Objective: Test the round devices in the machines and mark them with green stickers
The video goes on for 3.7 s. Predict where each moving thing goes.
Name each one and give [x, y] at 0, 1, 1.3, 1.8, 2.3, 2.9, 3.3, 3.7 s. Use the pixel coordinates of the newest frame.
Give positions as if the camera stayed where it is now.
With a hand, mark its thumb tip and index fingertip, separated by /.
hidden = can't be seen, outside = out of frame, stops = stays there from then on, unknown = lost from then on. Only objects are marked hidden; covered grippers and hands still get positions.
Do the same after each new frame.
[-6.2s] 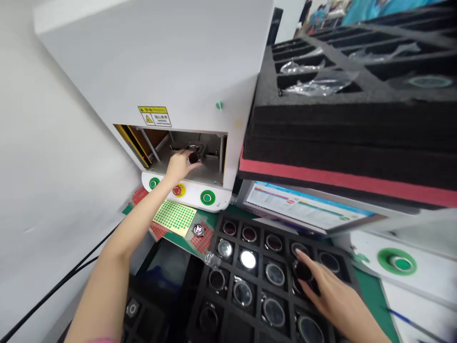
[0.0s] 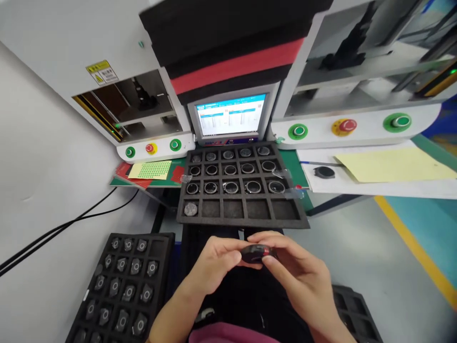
round black watch device: [255, 253] [256, 247] [256, 245] [254, 243] [254, 235] [225, 210] [238, 211] [246, 211]
clear protective film: [296, 191] [296, 191] [296, 191] [296, 191] [296, 191] [296, 191] [304, 197] [269, 223]
left hand: [250, 258]/[265, 255] [252, 251]/[259, 241] [252, 251]/[260, 240] [254, 251]/[263, 245] [257, 240]/[263, 234] [227, 210]/[228, 212] [243, 206]/[242, 213] [245, 207]/[248, 214]
right hand: [263, 254]/[258, 251] [262, 242]/[265, 246] [265, 242]/[266, 241] [264, 241]/[263, 245] [268, 231]/[265, 230] unknown

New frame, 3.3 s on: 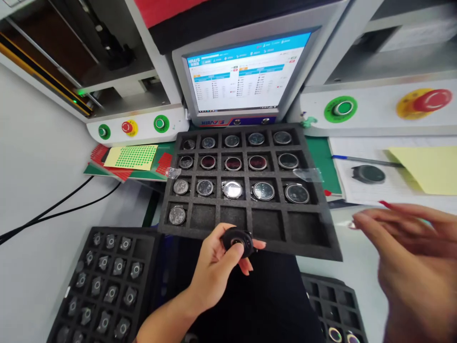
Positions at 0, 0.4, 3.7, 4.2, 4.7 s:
round black watch device: [238, 242] [250, 241] hidden hidden hidden
clear protective film: [346, 224] [286, 266] hidden hidden hidden
left hand: [246, 239]/[243, 241] [251, 239]/[254, 244] unknown
right hand: [348, 215]/[374, 208] [305, 267]/[331, 259] unknown

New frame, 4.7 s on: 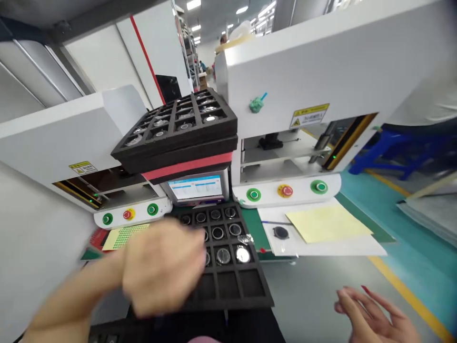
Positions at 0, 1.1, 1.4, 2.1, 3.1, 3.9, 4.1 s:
round black watch device: [281, 232] [255, 234] [143, 271] [110, 280] [150, 285] stops
left hand: [186, 256]/[203, 257] [141, 269]/[144, 268] [182, 270]/[195, 278] [184, 298]/[189, 288] [185, 319]/[196, 304] stops
right hand: [335, 285]/[361, 290] [266, 218]/[279, 218] [205, 268]/[214, 242] [194, 291]/[196, 274] [210, 310]/[201, 316] [212, 319]/[204, 327] [215, 318]/[207, 340]

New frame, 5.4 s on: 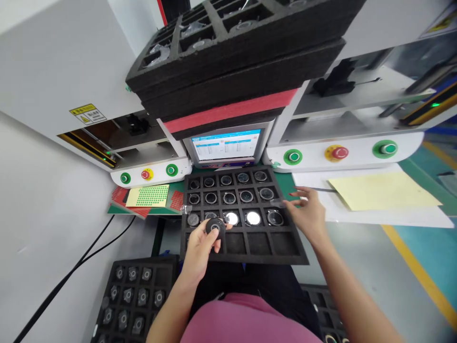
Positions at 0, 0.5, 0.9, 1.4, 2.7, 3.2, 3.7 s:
round black watch device: [216, 228] [230, 225] [226, 226] [225, 228] hidden [210, 242] [213, 251]
clear protective film: [278, 203] [241, 239] [227, 230] [225, 230] hidden hidden hidden
left hand: [221, 227]/[223, 226] [229, 222]/[236, 216] [213, 231]/[230, 215] [223, 228]/[228, 219] [210, 247]/[220, 245] [211, 254]/[216, 252] [213, 259]/[213, 259]
right hand: [281, 199]/[295, 192] [253, 238]/[265, 216] [238, 236]/[252, 222] [233, 230]/[249, 220] unknown

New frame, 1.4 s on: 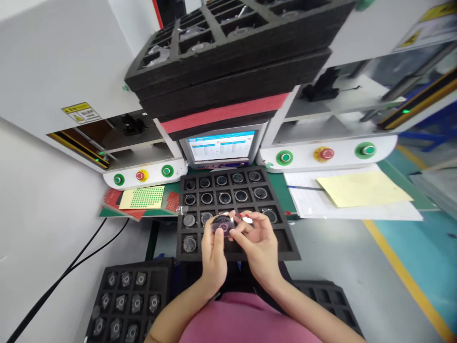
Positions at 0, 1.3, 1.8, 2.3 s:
round black watch device: [224, 226] hidden [207, 242] [210, 251]
left hand: [221, 226]/[225, 217] [208, 247]/[218, 245] [209, 254]/[214, 251] [210, 259]/[211, 259]

